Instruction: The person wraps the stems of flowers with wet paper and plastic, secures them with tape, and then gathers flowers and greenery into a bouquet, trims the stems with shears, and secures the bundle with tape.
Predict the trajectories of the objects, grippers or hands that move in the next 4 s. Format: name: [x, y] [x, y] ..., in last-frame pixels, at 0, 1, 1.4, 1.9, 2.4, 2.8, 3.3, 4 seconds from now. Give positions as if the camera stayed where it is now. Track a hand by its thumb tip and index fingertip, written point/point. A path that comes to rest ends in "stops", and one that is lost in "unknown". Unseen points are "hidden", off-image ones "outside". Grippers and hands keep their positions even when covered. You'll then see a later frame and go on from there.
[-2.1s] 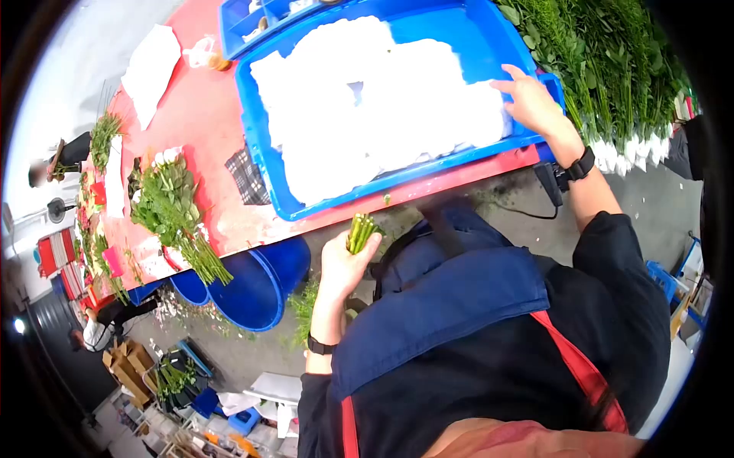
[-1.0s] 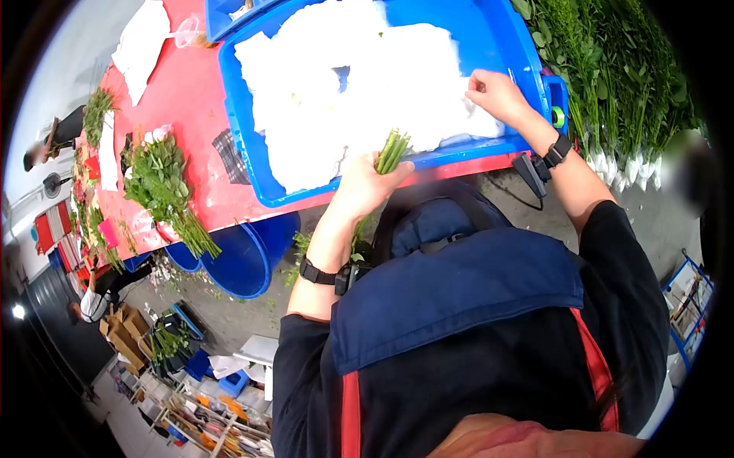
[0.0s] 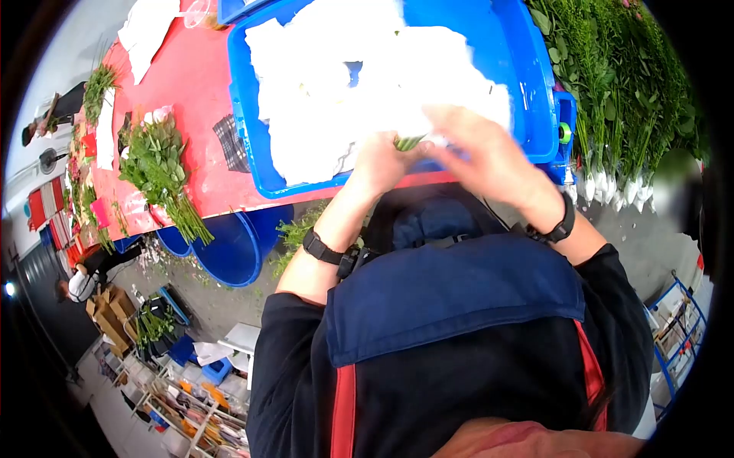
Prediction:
pink rose bouquet with greenery: [405, 144] [392, 150] [394, 144] [392, 182] [390, 166] [327, 163] [311, 189] [258, 265]
white wet paper sheet: [413, 118] [406, 126] [397, 121] hidden hidden hidden hidden hidden
white wet paper sheet: [491, 109] [485, 85] [428, 110] [410, 102] [404, 87] [328, 86] [312, 112] [321, 149]
clear plastic sleeve: hidden hidden hidden hidden hidden hidden outside [354, 146]
left hand: [426, 148]/[411, 154] [416, 149]/[401, 143] [412, 141]/[404, 133] [407, 123]/[421, 134] [405, 115]/[415, 130] [334, 106]/[343, 102] [315, 131]/[323, 126] [333, 171]/[335, 162]
right hand: [436, 137]/[427, 115] [489, 65]/[488, 69] [438, 113]/[434, 83] [403, 127]/[386, 115] [394, 102]/[384, 107] [429, 36]/[431, 32] outside [363, 121]/[361, 126]

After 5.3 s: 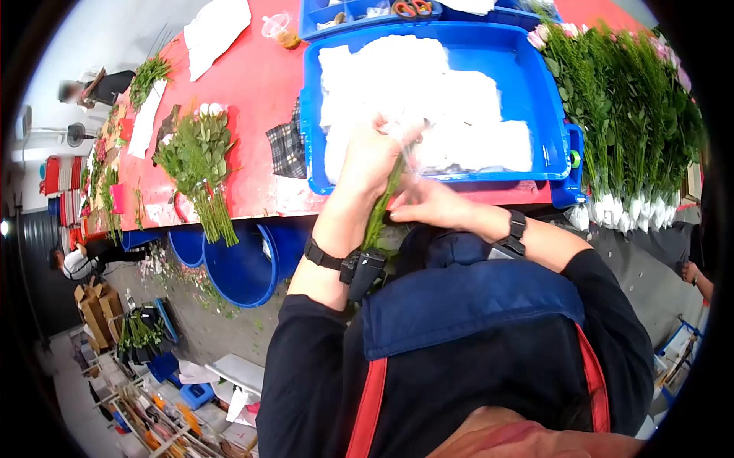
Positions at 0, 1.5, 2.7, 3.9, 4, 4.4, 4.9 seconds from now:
pink rose bouquet with greenery: [382, 208] [482, 256] [533, 282] hidden hidden [663, 121] hidden
white wet paper sheet: [404, 112] [579, 223] hidden hidden hidden hidden hidden
clear plastic sleeve: [404, 137] [575, 225] hidden hidden [684, 226] hidden hidden
left hand: [420, 124]/[410, 119] [562, 238]/[552, 231] [573, 241]/[566, 235] [688, 268]/[698, 258] [679, 264]/[688, 258] [550, 229]/[553, 214] [243, 208]/[238, 205]
right hand: [392, 206]/[388, 198] [588, 205]/[587, 203] [608, 222]/[595, 228] [676, 234]/[678, 231] [681, 227]/[683, 224] [658, 187]/[664, 186] [595, 142]/[593, 128]

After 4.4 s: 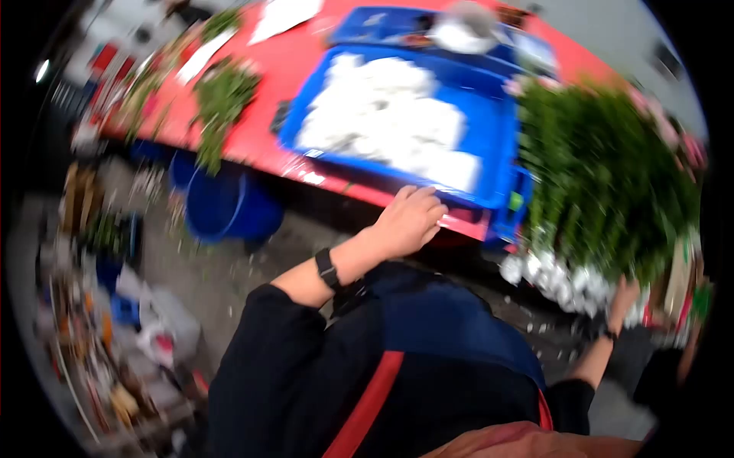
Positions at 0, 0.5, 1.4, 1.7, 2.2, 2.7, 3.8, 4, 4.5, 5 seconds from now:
pale rose bouquet with greenery: [232, 103] [232, 103] [232, 102] [214, 114] [241, 168] [349, 147] [352, 173] [355, 160] [349, 161] [337, 164]
white wet paper sheet: hidden hidden hidden hidden [394, 98] [420, 115] [385, 94] [386, 103] [375, 103] [363, 106]
left hand: [436, 227]/[441, 212] [229, 142]/[228, 140] [236, 104]/[237, 108] [222, 119]/[225, 123] [302, 202]/[303, 188] [364, 159]/[358, 162] [399, 140]/[399, 134] [380, 124]/[388, 135] [360, 110]/[373, 132] [345, 110]/[359, 135]
right hand: [623, 275]/[632, 277] [509, 157]/[510, 143] [248, 138]/[257, 128] [241, 155]/[251, 156] [307, 182]/[319, 182] [417, 121]/[420, 121] [389, 113]/[394, 92] [386, 113]/[388, 106] [403, 99]/[404, 94] [415, 124]/[420, 126]

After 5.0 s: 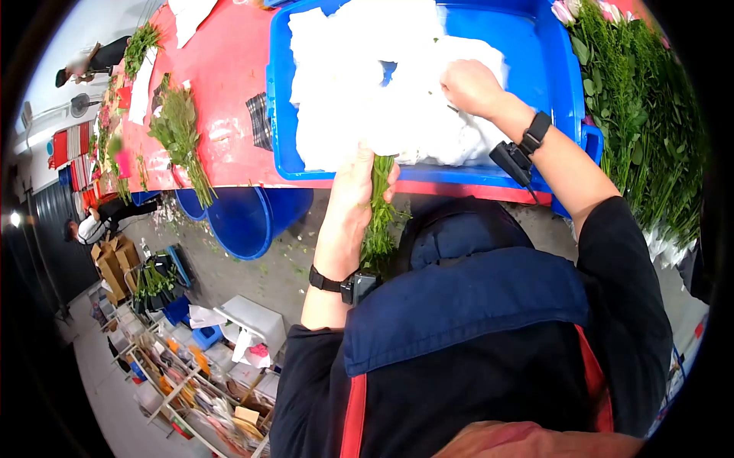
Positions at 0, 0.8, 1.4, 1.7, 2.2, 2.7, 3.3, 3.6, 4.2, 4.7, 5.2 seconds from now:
pale rose bouquet with greenery: [380, 212] [368, 208] [393, 200] [405, 194] [401, 187] [341, 197] [331, 196] [337, 203] [278, 263] [304, 207] [315, 227]
white wet paper sheet: [388, 128] [359, 125] hidden hidden hidden hidden hidden hidden hidden hidden hidden
white wet paper sheet: [453, 80] [434, 66] [401, 119] [410, 119] [387, 108] [338, 113] [327, 122] [342, 130] [329, 140] [297, 136] [322, 128]
clear plastic sleeve: hidden hidden hidden hidden hidden hidden outside [407, 78] [338, 166] [321, 163] [325, 158]
clear plastic sleeve: hidden hidden hidden hidden hidden hidden outside outside [491, 17] stops
left hand: [358, 133]/[392, 156] [344, 129]/[380, 149] [383, 135]/[409, 149] [394, 142]/[416, 150] [398, 142]/[411, 146] [333, 135]/[344, 133] [328, 144]/[336, 142] [339, 154]/[346, 153] [342, 165]/[334, 167] [299, 152]/[302, 148] [329, 180]/[333, 166]
right hand: [448, 86]/[454, 86] [451, 59]/[446, 39] [390, 153]/[374, 134] [395, 145]/[391, 118] [391, 122]/[385, 127] [468, 91]/[470, 79] outside [414, 74]/[415, 71] [333, 167]/[329, 165] [310, 219]/[311, 204] [348, 212]/[358, 204]

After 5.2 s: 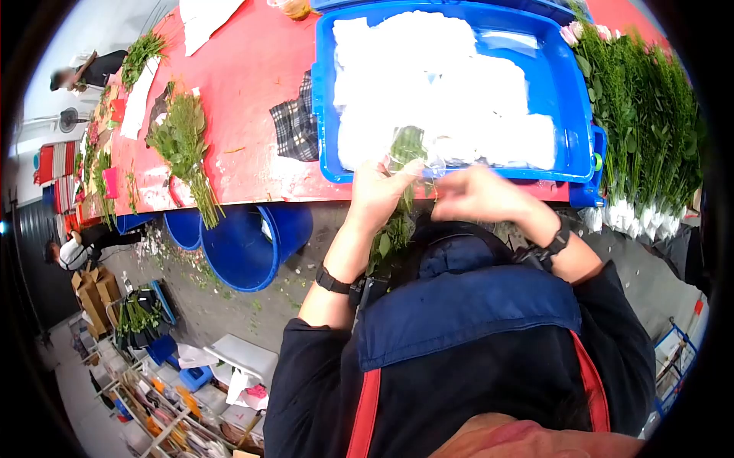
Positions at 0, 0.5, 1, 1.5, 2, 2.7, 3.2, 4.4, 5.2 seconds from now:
pale rose bouquet with greenery: [398, 218] [502, 256] [510, 261] [582, 286] [563, 269] [575, 299] [572, 277] [665, 136] hidden
white wet paper sheet: [413, 112] [542, 159] [592, 217] [631, 241] [606, 205] [607, 253] [606, 224] hidden hidden
clear plastic sleeve: [413, 143] [533, 173] [587, 220] [627, 245] [602, 210] [604, 258] [612, 230] hidden hidden
left hand: [420, 164]/[418, 153] [539, 202]/[532, 200] [575, 238]/[564, 236] [616, 268]/[605, 266] [596, 231]/[586, 229] [599, 280]/[589, 275] [593, 242]/[585, 235] [451, 223]/[441, 209] [206, 159]/[203, 169]
right hand: [436, 199]/[437, 194] [527, 218]/[528, 222] [604, 200]/[602, 199] [616, 244]/[622, 228] [588, 243]/[586, 243] [597, 248]/[594, 242] [611, 266]/[602, 258] [671, 190]/[681, 189] [467, 101]/[450, 77]

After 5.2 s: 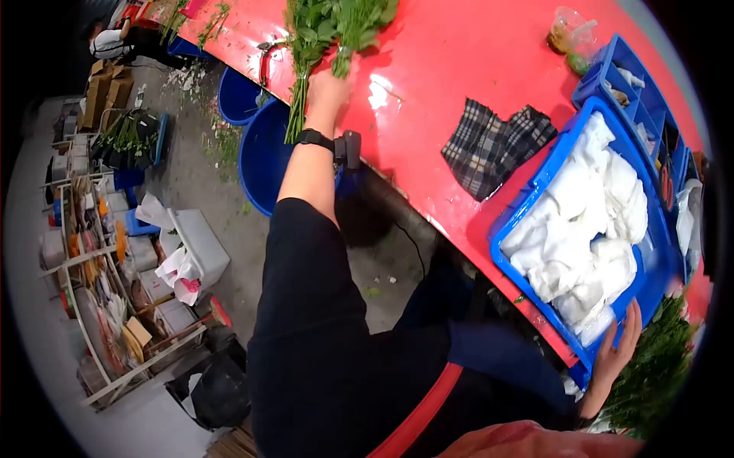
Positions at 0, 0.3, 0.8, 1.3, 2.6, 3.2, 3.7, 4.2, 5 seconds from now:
leafy rose bouquet: [353, 34] [382, 62] [489, 288] [552, 377] [583, 377] [589, 344] [609, 345] [577, 388] [589, 396]
white wet paper sheet: hidden hidden hidden hidden [632, 325] [628, 286] [647, 337] [625, 348] [619, 357]
left hand: [356, 74]/[338, 78] [412, 84]/[411, 85] [482, 330]/[497, 311] [549, 355]/[549, 338] [560, 366]/[555, 353] [576, 339]/[573, 322] [599, 340]/[591, 339] [604, 346]/[600, 340] [607, 338]/[594, 346]
right hand: [620, 321]/[632, 303] [506, 251]/[516, 217] [504, 324]/[508, 309] [599, 332]/[599, 325] [587, 364]/[589, 364] [624, 283]/[621, 279] [647, 335]/[651, 323] [615, 347]/[621, 325] [602, 334]/[607, 325]

